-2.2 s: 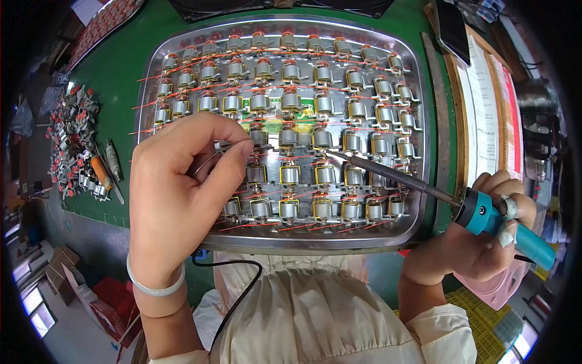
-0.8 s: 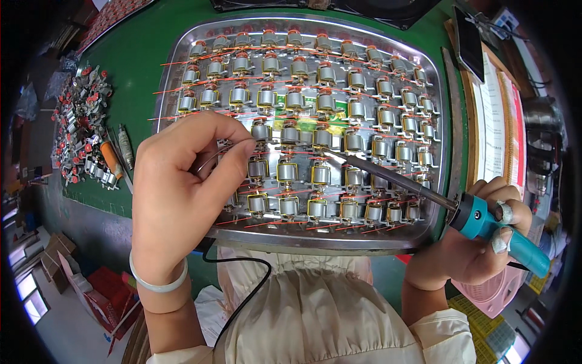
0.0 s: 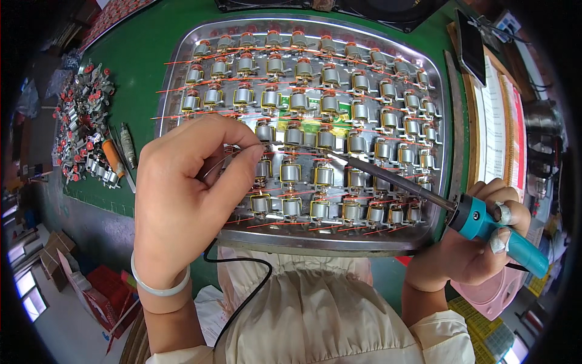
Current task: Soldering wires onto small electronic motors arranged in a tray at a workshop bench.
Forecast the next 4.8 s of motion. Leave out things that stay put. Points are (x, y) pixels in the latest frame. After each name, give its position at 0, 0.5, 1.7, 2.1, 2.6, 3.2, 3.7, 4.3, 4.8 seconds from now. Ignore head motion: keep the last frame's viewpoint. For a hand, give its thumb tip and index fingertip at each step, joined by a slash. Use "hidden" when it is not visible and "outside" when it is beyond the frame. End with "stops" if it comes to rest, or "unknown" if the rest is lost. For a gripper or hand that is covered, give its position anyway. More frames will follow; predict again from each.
teal-handled soldering iron: (462, 213) (466, 215) (451, 215) (443, 209) (453, 215) (449, 216) (454, 218) (430, 220) (419, 213)
thin silver solder wire: (260, 146) (247, 144) (224, 145) (228, 148) (198, 148) (232, 149) (227, 144) (211, 142) (212, 148)
left hand: (248, 156)/(241, 151) (237, 153)/(231, 150) (213, 156)/(208, 152) (218, 157)/(214, 155) (191, 159)/(186, 157) (225, 158)/(218, 154) (214, 156)/(209, 153) (199, 155)/(195, 153) (201, 159)/(196, 157)
right hand: (502, 238)/(498, 210) (504, 243)/(502, 215) (494, 244)/(493, 213) (489, 239)/(486, 205) (495, 248)/(492, 213) (492, 250)/(492, 219) (494, 252)/(495, 220) (468, 264)/(476, 215) (463, 258)/(471, 212)

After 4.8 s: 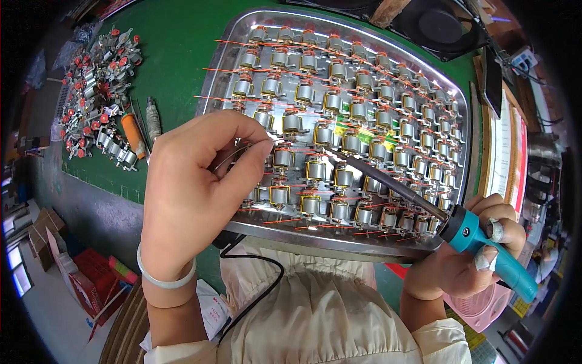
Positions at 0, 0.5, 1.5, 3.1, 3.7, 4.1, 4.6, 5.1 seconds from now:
teal-handled soldering iron: (453, 224) (452, 237) (432, 222) (398, 234) (381, 231) (376, 226) (370, 225) (361, 215)
thin silver solder wire: (270, 140) (221, 131) (238, 131) (204, 131) (181, 133) (178, 137) (190, 136) (191, 134)
left hand: (255, 150)/(250, 147) (213, 142)/(208, 139) (225, 145)/(219, 140) (191, 145)/(186, 140) (170, 145)/(167, 142) (170, 148)/(164, 147) (182, 147)/(176, 143) (183, 146)/(177, 141)
right hand: (485, 260)/(491, 225) (477, 282)/(486, 249) (463, 265)/(474, 232) (413, 296)/(439, 254) (402, 304)/(433, 253) (400, 297)/(429, 246) (394, 293)/(425, 243) (383, 285)/(419, 234)

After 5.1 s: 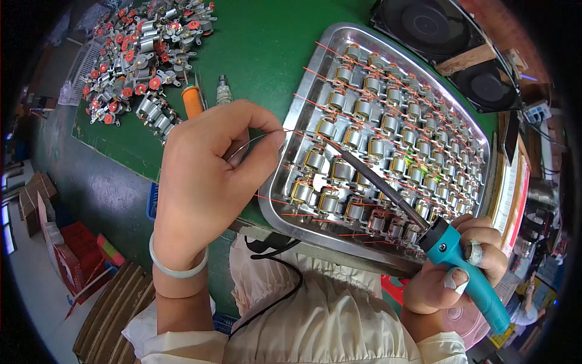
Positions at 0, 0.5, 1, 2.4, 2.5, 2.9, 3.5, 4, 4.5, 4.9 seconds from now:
teal-handled soldering iron: (435, 236) (436, 236) (436, 236) (458, 264) (466, 266) (497, 267) (515, 265) (510, 262) (505, 256) (505, 254)
thin silver solder wire: (283, 131) (277, 132) (275, 131) (190, 147) (197, 154) (190, 222) (499, 242) (482, 157) (471, 172) (469, 172)
left hand: (269, 142)/(263, 135) (263, 143)/(258, 137) (261, 141)/(256, 136) (165, 162)/(159, 166) (170, 169)/(163, 176) (174, 238)/(174, 243) (501, 239)/(503, 247) (479, 158)/(479, 154) (468, 174)/(468, 171) (466, 174)/(465, 170)
right hand: (451, 285)/(468, 251) (452, 288)/(467, 254) (452, 289)/(468, 254) (476, 303)/(486, 276) (483, 302)/(490, 277) (505, 289)/(509, 274) (518, 283)/(524, 276) (519, 277)/(522, 267) (517, 270)/(518, 260) (517, 268)/(517, 258)

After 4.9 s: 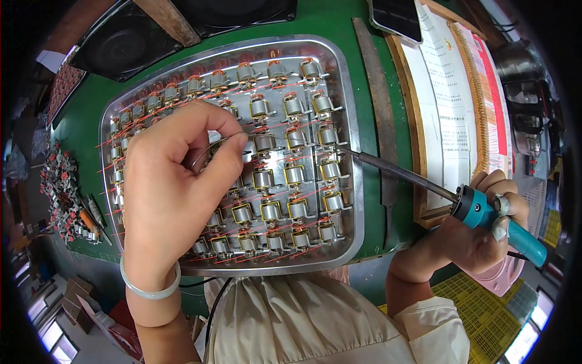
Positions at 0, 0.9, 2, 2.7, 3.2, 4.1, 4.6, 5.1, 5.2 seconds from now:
teal-handled soldering iron: (465, 203) (463, 203) (470, 210) (444, 204) (449, 208) (416, 214) (417, 214) (424, 214) (424, 214)
thin silver solder wire: (246, 134) (253, 134) (212, 148) (220, 150) (204, 147) (197, 155) (193, 160) stops
left hand: (231, 144)/(225, 143) (242, 147)/(234, 144) (202, 160)/(194, 157) (209, 162)/(202, 161) (194, 160)/(187, 158) unknown
right hand: (501, 226)/(499, 201) (498, 226)/(499, 202) (501, 234)/(502, 208) (481, 218)/(478, 198) (483, 224)/(482, 203) (458, 238)/(458, 210) (458, 240)/(458, 211) (465, 240)/(462, 213) (463, 239)/(461, 212)

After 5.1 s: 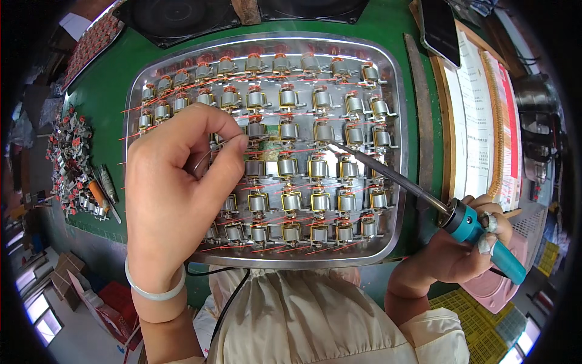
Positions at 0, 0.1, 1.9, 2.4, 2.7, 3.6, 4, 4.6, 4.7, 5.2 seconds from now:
teal-handled soldering iron: (457, 217) (457, 218) (425, 215) (423, 227) (405, 217) (404, 219) (408, 217) (402, 214) (402, 214) (452, 211)
thin silver solder wire: (249, 135) (248, 135) (218, 144) (179, 146) (183, 145) (157, 149) (185, 144) (191, 145) (189, 145) (178, 145)
right hand: (490, 241)/(486, 219) (489, 240)/(485, 218) (465, 248)/(465, 214) (461, 264)/(465, 229) (447, 257)/(450, 217) (448, 261)/(450, 220) (450, 253)/(455, 219) (442, 248)/(451, 216) (444, 250)/(452, 217) (493, 244)/(491, 212)

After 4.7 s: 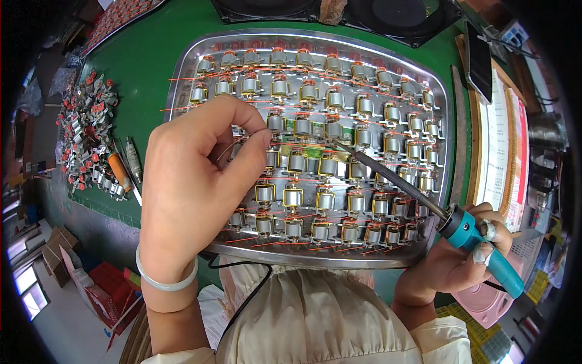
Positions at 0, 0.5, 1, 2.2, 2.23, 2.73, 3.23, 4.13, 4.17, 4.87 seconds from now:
teal-handled soldering iron: (454, 223) (482, 224) (520, 166) (519, 217) (522, 209) (523, 188) (518, 205) (520, 221) (519, 221) (424, 264)
thin silver solder wire: (268, 130) (257, 128) (235, 141) (443, 267) (444, 267) (447, 267) (446, 270) (304, 254) (284, 242) (221, 113)
left hand: (254, 140)/(247, 138) (243, 138)/(234, 136) (227, 147)/(216, 149) (416, 290)/(425, 282) (417, 290)/(426, 282) (423, 285)/(430, 277) (422, 286)/(432, 278) (303, 267)/(300, 271) (283, 253)/(279, 256) (207, 126)/(198, 121)
right hand: (487, 250)/(487, 228) (510, 251)/(509, 228) (537, 178)/(539, 176) (526, 221)/(532, 217) (528, 217)/(534, 213) (529, 196)/(534, 191) (522, 210)/(530, 206) (535, 237)/(527, 232) (535, 238)/(528, 232) (412, 339)/(448, 293)

